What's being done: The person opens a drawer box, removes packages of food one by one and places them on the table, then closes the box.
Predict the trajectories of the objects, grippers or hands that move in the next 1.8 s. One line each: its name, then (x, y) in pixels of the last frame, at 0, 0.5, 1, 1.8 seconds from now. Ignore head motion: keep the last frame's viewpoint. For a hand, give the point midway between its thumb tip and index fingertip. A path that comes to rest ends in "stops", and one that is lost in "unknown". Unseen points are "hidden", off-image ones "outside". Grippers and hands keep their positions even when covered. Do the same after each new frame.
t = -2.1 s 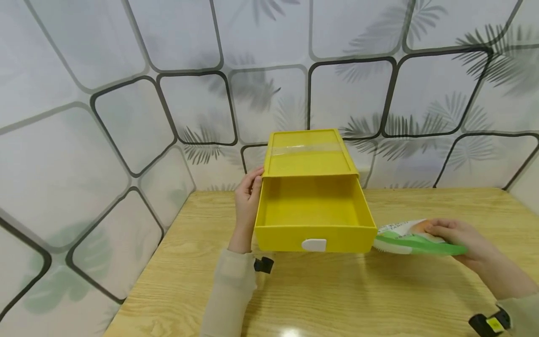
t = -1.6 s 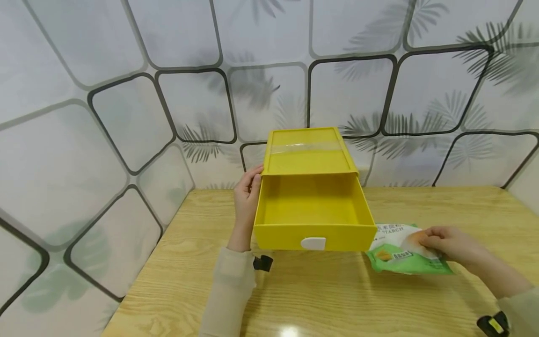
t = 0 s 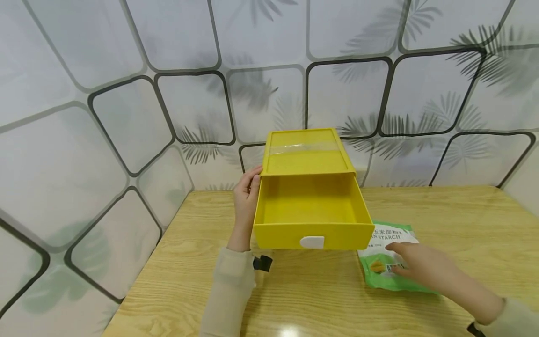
green and white corn starch bag: (391, 256) (391, 254) (391, 253) (390, 243)
right hand: (387, 263) (382, 271) (381, 273) (376, 262)

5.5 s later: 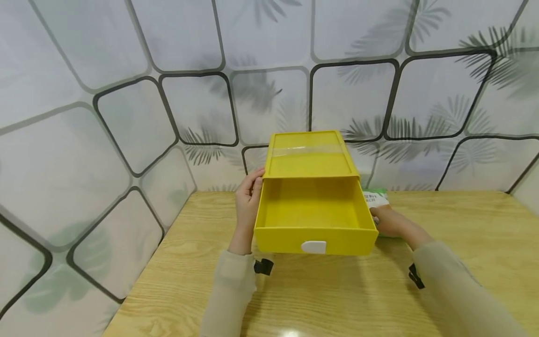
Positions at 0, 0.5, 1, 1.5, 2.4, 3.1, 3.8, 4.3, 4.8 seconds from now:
yellow drawer with white handle: (315, 225) (315, 225) (315, 225) (315, 225) (313, 226) (313, 223) (312, 210) (313, 206) (312, 201)
right hand: (365, 218) (371, 199) (375, 192) (363, 202) (306, 253) (303, 246) (302, 229) (302, 221) (303, 219)

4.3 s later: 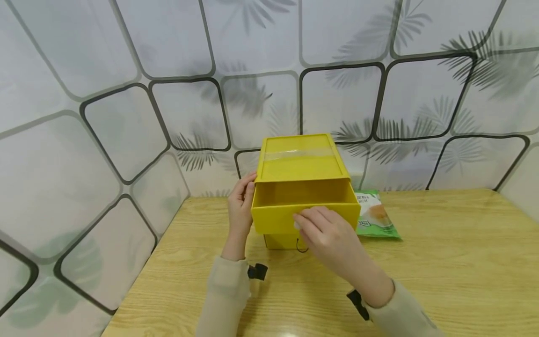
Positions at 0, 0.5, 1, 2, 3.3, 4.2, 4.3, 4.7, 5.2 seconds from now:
yellow drawer with white handle: (305, 208) (304, 203) (304, 199) (303, 196) stops
yellow drawer with white handle: hidden (287, 223) (287, 223) (287, 223) (287, 223) (287, 223) (287, 223) (287, 223) (301, 217)
right hand: (294, 222) (296, 221) (294, 216) (293, 207) (294, 206) (305, 215) (305, 216) (302, 222) (300, 220)

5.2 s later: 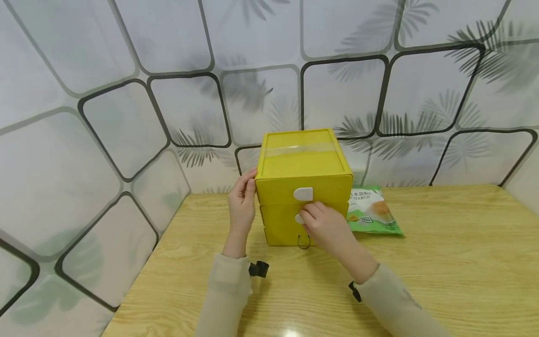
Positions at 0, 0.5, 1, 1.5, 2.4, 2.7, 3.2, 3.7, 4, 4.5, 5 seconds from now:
yellow drawer with white handle: (302, 216) (302, 216) (301, 214) (301, 216) (301, 219) (301, 220) (303, 225) (302, 230) (301, 232) (302, 234) (301, 239)
right hand: (301, 217) (301, 218) (302, 220) (302, 220) (301, 223) (302, 226) (303, 232) (305, 240) (304, 241) (305, 245) (306, 252)

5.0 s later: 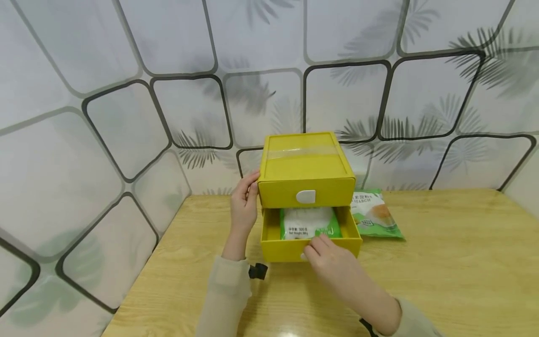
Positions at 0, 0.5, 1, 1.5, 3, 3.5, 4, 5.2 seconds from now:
yellow drawer with white handle: (310, 242) (311, 246) (312, 252) (312, 256) (312, 261) stops
right hand: (309, 255) (308, 261) (309, 267) (313, 276) (314, 283) (314, 285) (314, 284) (333, 254)

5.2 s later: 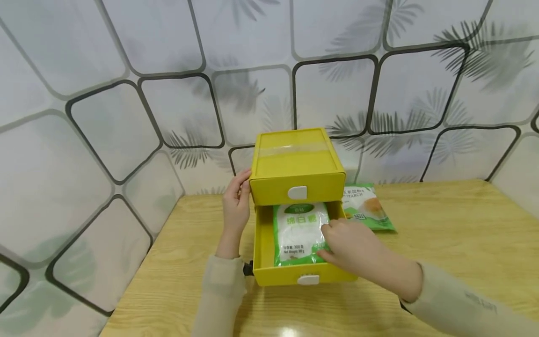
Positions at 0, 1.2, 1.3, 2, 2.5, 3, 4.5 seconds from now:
green and white sugar bag: (302, 234) (302, 234) (302, 234) (297, 234) stops
right hand: (325, 249) (321, 252) (320, 253) (314, 244) (308, 244) (302, 227) (302, 231)

